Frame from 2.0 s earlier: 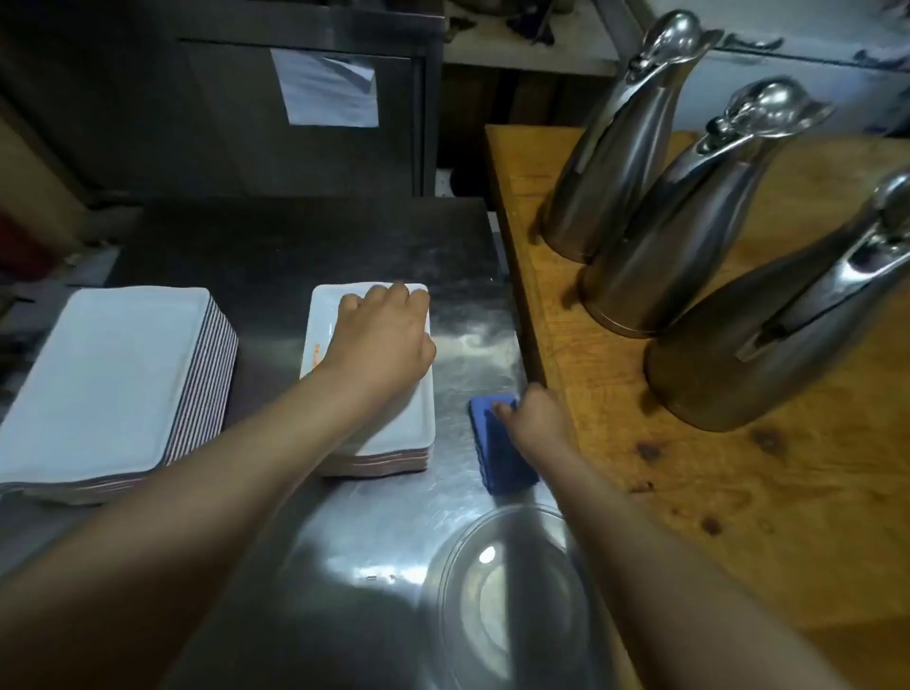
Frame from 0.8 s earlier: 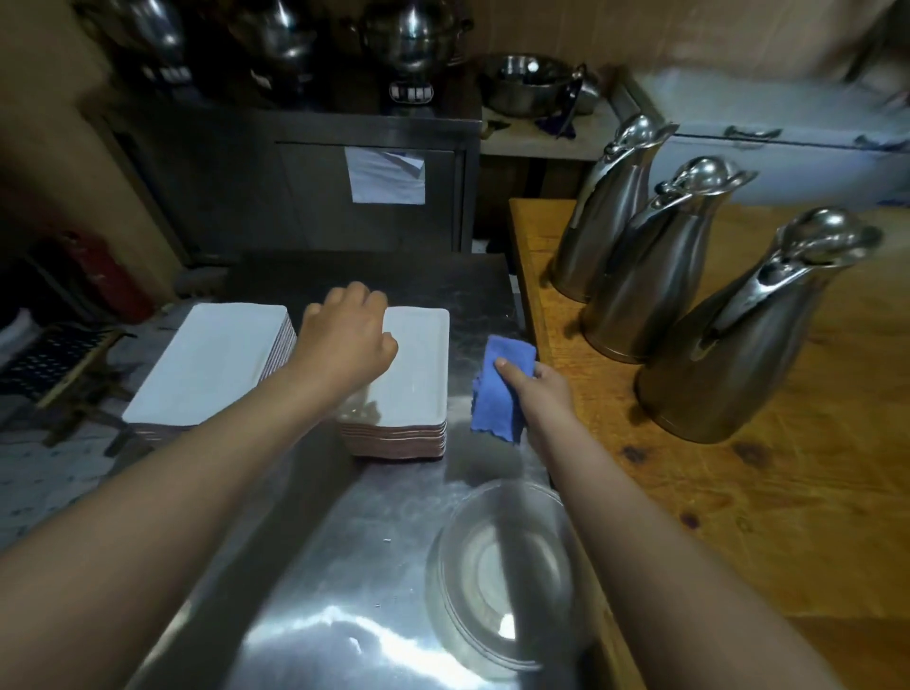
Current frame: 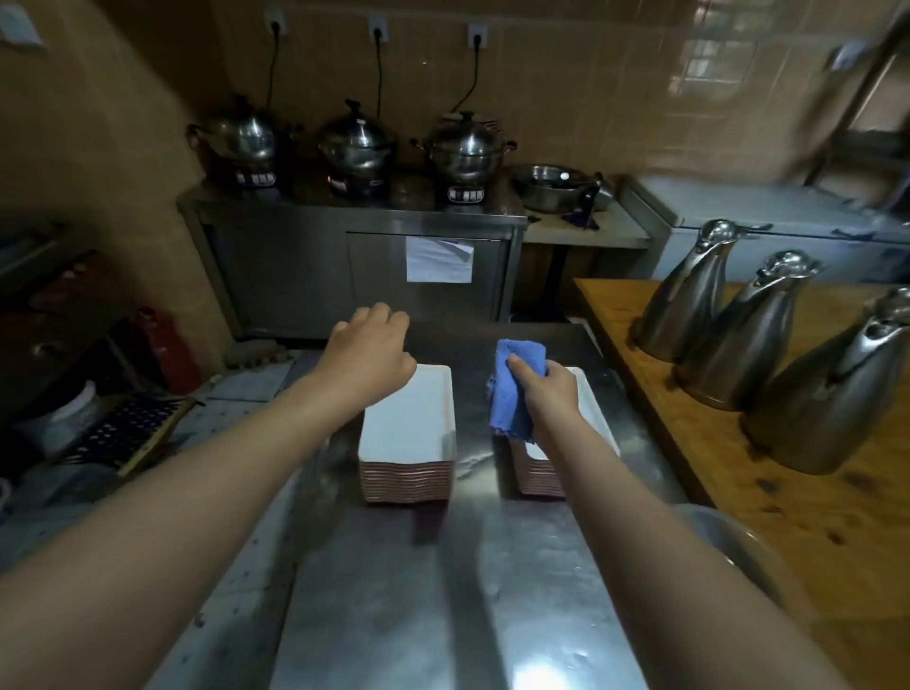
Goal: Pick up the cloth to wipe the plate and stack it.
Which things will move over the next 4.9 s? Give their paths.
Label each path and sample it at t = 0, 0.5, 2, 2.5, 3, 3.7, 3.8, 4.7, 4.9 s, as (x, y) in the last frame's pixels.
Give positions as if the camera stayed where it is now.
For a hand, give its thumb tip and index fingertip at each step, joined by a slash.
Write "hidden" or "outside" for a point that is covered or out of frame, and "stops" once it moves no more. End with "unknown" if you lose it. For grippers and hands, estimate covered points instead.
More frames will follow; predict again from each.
blue cloth: (515, 388) (447, 387) (449, 413) (347, 463) (326, 510) (414, 549) (418, 476) (435, 423) (418, 480)
white rectangular plate: (409, 415) (409, 415) (381, 403) (362, 439) (372, 472) (457, 516) (483, 523) (421, 498) (383, 484)
left hand: (406, 346)/(401, 319) (357, 361)/(355, 342) (346, 392)/(343, 395) (321, 416)/(340, 429) (318, 443)/(339, 455) (376, 463)/(409, 465) (404, 468)/(424, 455) (365, 454)/(394, 463) (322, 441)/(351, 462)
right hand: (508, 354)/(512, 365) (449, 349)/(453, 366) (449, 385)/(456, 391) (336, 427)/(353, 420) (302, 516)/(311, 447) (395, 534)/(369, 463) (413, 474)/(393, 408) (426, 416)/(433, 364) (406, 474)/(419, 416)

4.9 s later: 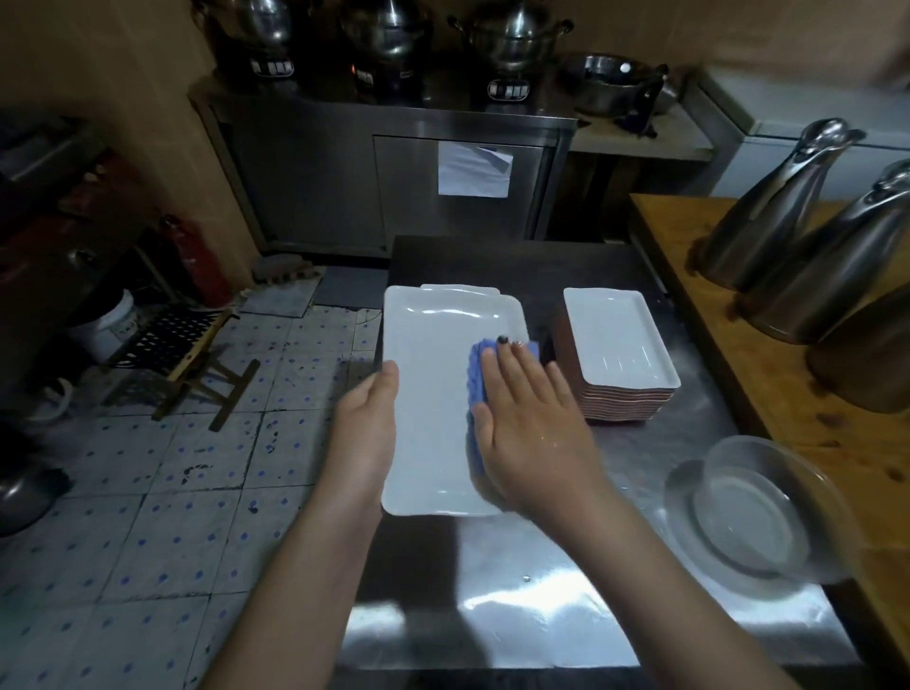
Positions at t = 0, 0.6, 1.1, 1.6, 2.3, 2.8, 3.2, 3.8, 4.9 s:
blue cloth: (495, 400) (465, 412) (447, 331) (427, 432) (471, 351) (479, 354) (476, 378) (482, 404) (495, 473)
white rectangular plate: (461, 403) (458, 403) (499, 413) (433, 377) (467, 395) (460, 404) (459, 413) (463, 431) (445, 509)
left hand: (391, 356)/(422, 378) (375, 344)/(411, 375) (416, 355)/(440, 366) (354, 341)/(386, 359) (379, 349)/(406, 377) (371, 358)/(401, 389) (371, 367)/(400, 396) (376, 388)/(404, 408) (381, 479)/(398, 489)
right hand: (480, 393)/(489, 334) (459, 410)/(456, 341) (438, 334)/(437, 270) (427, 426)/(413, 371) (462, 339)/(462, 294) (470, 343)/(478, 301) (469, 357)/(471, 327) (476, 383)/(485, 350) (493, 449)/(504, 434)

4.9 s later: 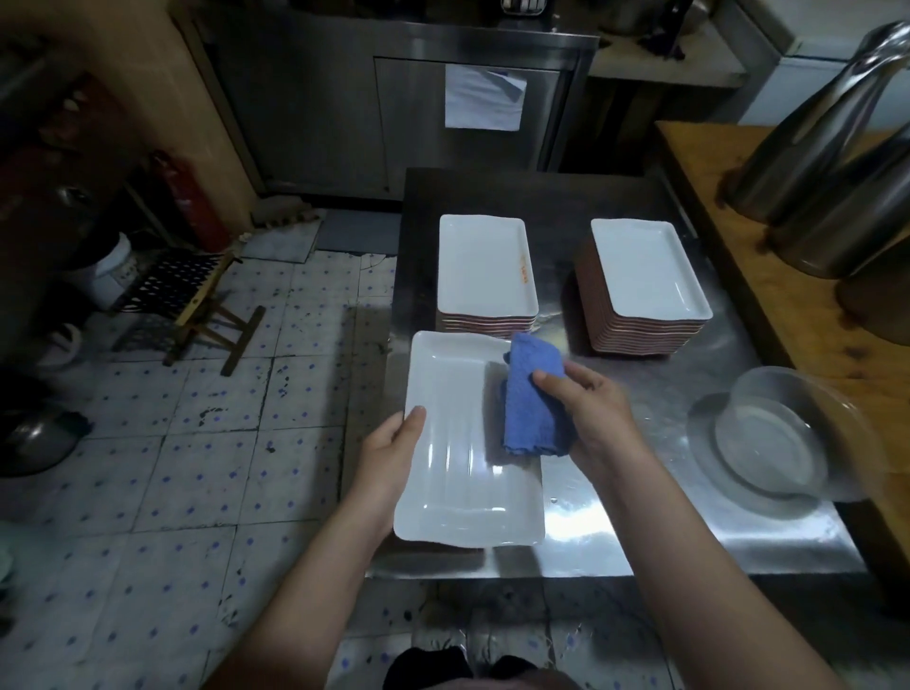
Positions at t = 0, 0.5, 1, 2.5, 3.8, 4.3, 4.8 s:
blue cloth: (532, 397) (521, 420) (515, 420) (549, 280) (492, 309) (493, 300) (485, 329)
white rectangular plate: (471, 438) (462, 458) (465, 466) (463, 504) stops
white rectangular plate: (486, 266) (486, 266) (486, 266) (448, 239) (547, 332) (557, 341) (539, 337)
left hand: (417, 403)/(435, 413) (421, 435)/(420, 463) (423, 434)/(400, 427) (407, 238)/(406, 247) (482, 301)/(495, 291) (470, 288)/(488, 278) (458, 288)/(479, 286)
right hand: (531, 373)/(540, 360) (517, 405)/(516, 402) (509, 404)/(517, 402) (557, 249)/(557, 260) (488, 293)/(483, 241) (485, 265)/(461, 206) (483, 303)/(467, 246)

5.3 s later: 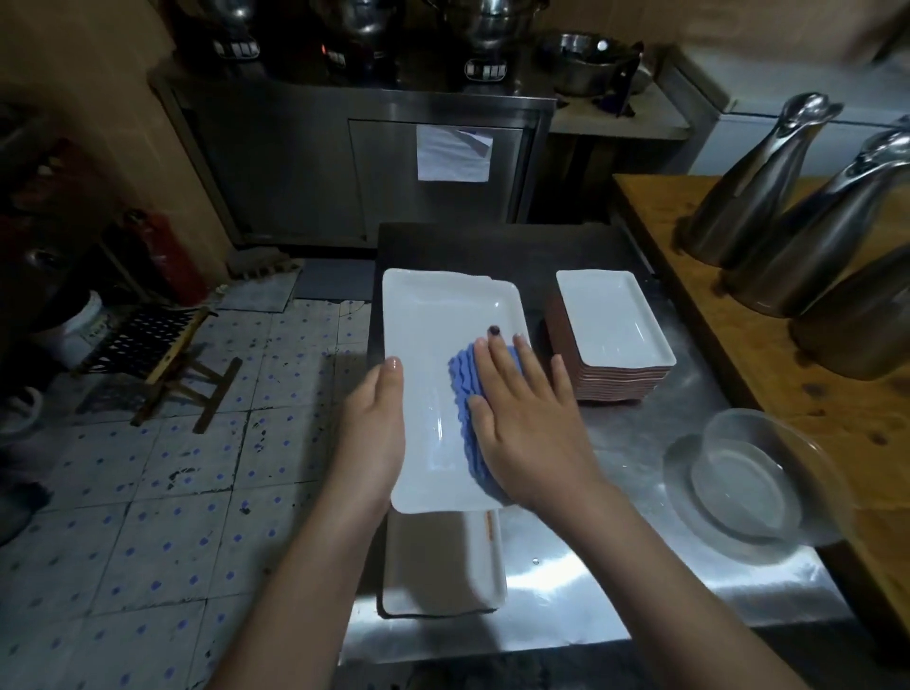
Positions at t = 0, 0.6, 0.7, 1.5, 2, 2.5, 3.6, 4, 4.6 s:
blue cloth: (481, 413) (481, 359) (467, 363) (471, 395) (478, 350) (506, 380) (491, 424) (474, 443) (481, 485)
white rectangular plate: (461, 391) (479, 418) (471, 412) (454, 396) (487, 406) (498, 418) (465, 420) (449, 436) (430, 521)
left hand: (390, 351)/(428, 370) (400, 378)/(436, 390) (398, 369)/(436, 381) (379, 351)/(415, 373) (409, 360)/(443, 381) (424, 371)/(459, 393) (397, 383)/(430, 404) (380, 404)/(410, 420) (376, 499)/(390, 503)
right hand: (477, 384)/(482, 325) (478, 339)/(488, 289) (463, 342)/(476, 291) (470, 378)/(471, 319) (479, 325)/(473, 272) (507, 346)/(505, 307) (497, 394)/(494, 362) (475, 413)/(468, 380) (474, 471)/(478, 464)

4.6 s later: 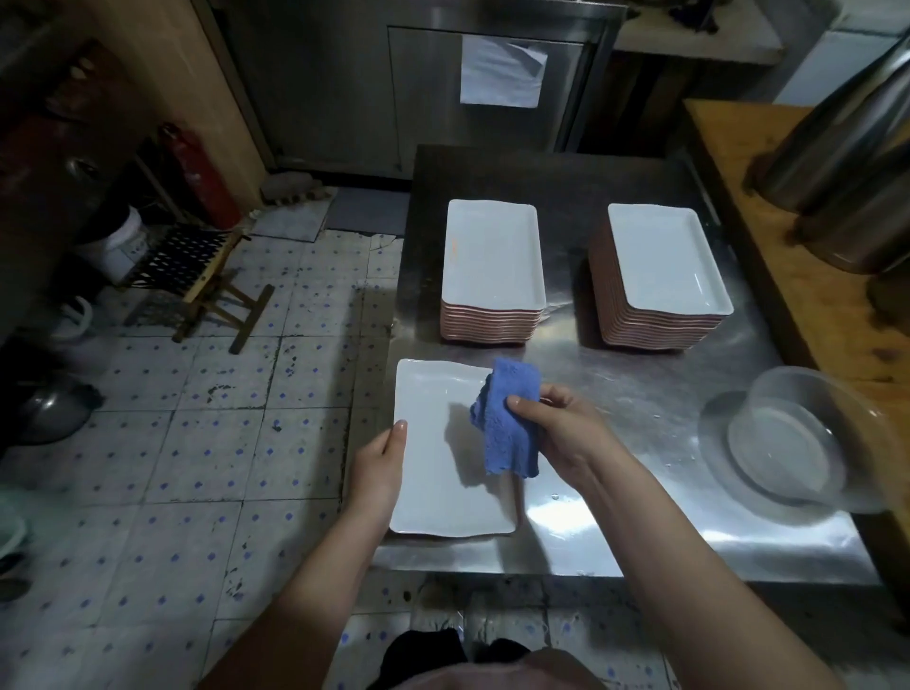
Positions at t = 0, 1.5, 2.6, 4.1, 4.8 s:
blue cloth: (509, 417) (532, 335) (567, 269) (483, 337) (524, 300)
white rectangular plate: (454, 447) (465, 476) stops
white rectangular plate: (493, 255) (501, 232) (495, 234) (557, 323) (547, 341)
left hand: (401, 421)/(415, 426) (440, 272)/(434, 276) (439, 235)/(435, 247) (470, 275)/(502, 284) (463, 286)/(494, 299)
right hand: (503, 402)/(507, 396) (531, 313)/(533, 321) (568, 243)/(571, 255) (473, 294)/(459, 231) (524, 266)/(530, 212)

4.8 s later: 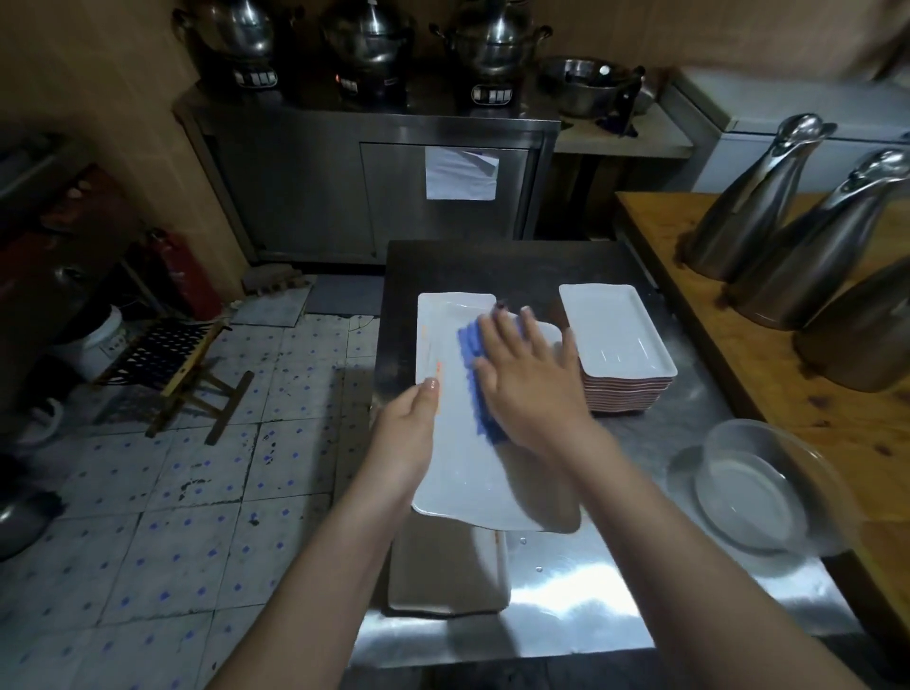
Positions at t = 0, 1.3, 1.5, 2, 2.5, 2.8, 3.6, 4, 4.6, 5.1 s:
blue cloth: (486, 381) (420, 367) (411, 422) (417, 455) (487, 422) (484, 423) (435, 464) (430, 455) (502, 460) (509, 454)
white rectangular plate: (498, 424) (475, 416) (468, 413) (467, 393) (461, 413) (463, 416) (411, 411) (404, 424) (464, 447) (481, 471)
left hand: (429, 375)/(459, 384) (399, 372)/(431, 387) (395, 370)/(425, 382) (383, 357)/(420, 384) (399, 367)/(428, 392) (396, 375)/(423, 398) (346, 371)/(377, 387) (333, 386)/(363, 414) (399, 414)/(421, 425) (411, 437)/(442, 454)
right hand: (483, 353)/(484, 306) (415, 347)/(412, 298) (404, 403)/(396, 345) (415, 445)/(409, 379) (491, 416)/(488, 356) (493, 400)/(484, 348) (438, 451)/(429, 398) (435, 438)/(427, 395) (505, 441)/(503, 402) (515, 429)/(503, 398)

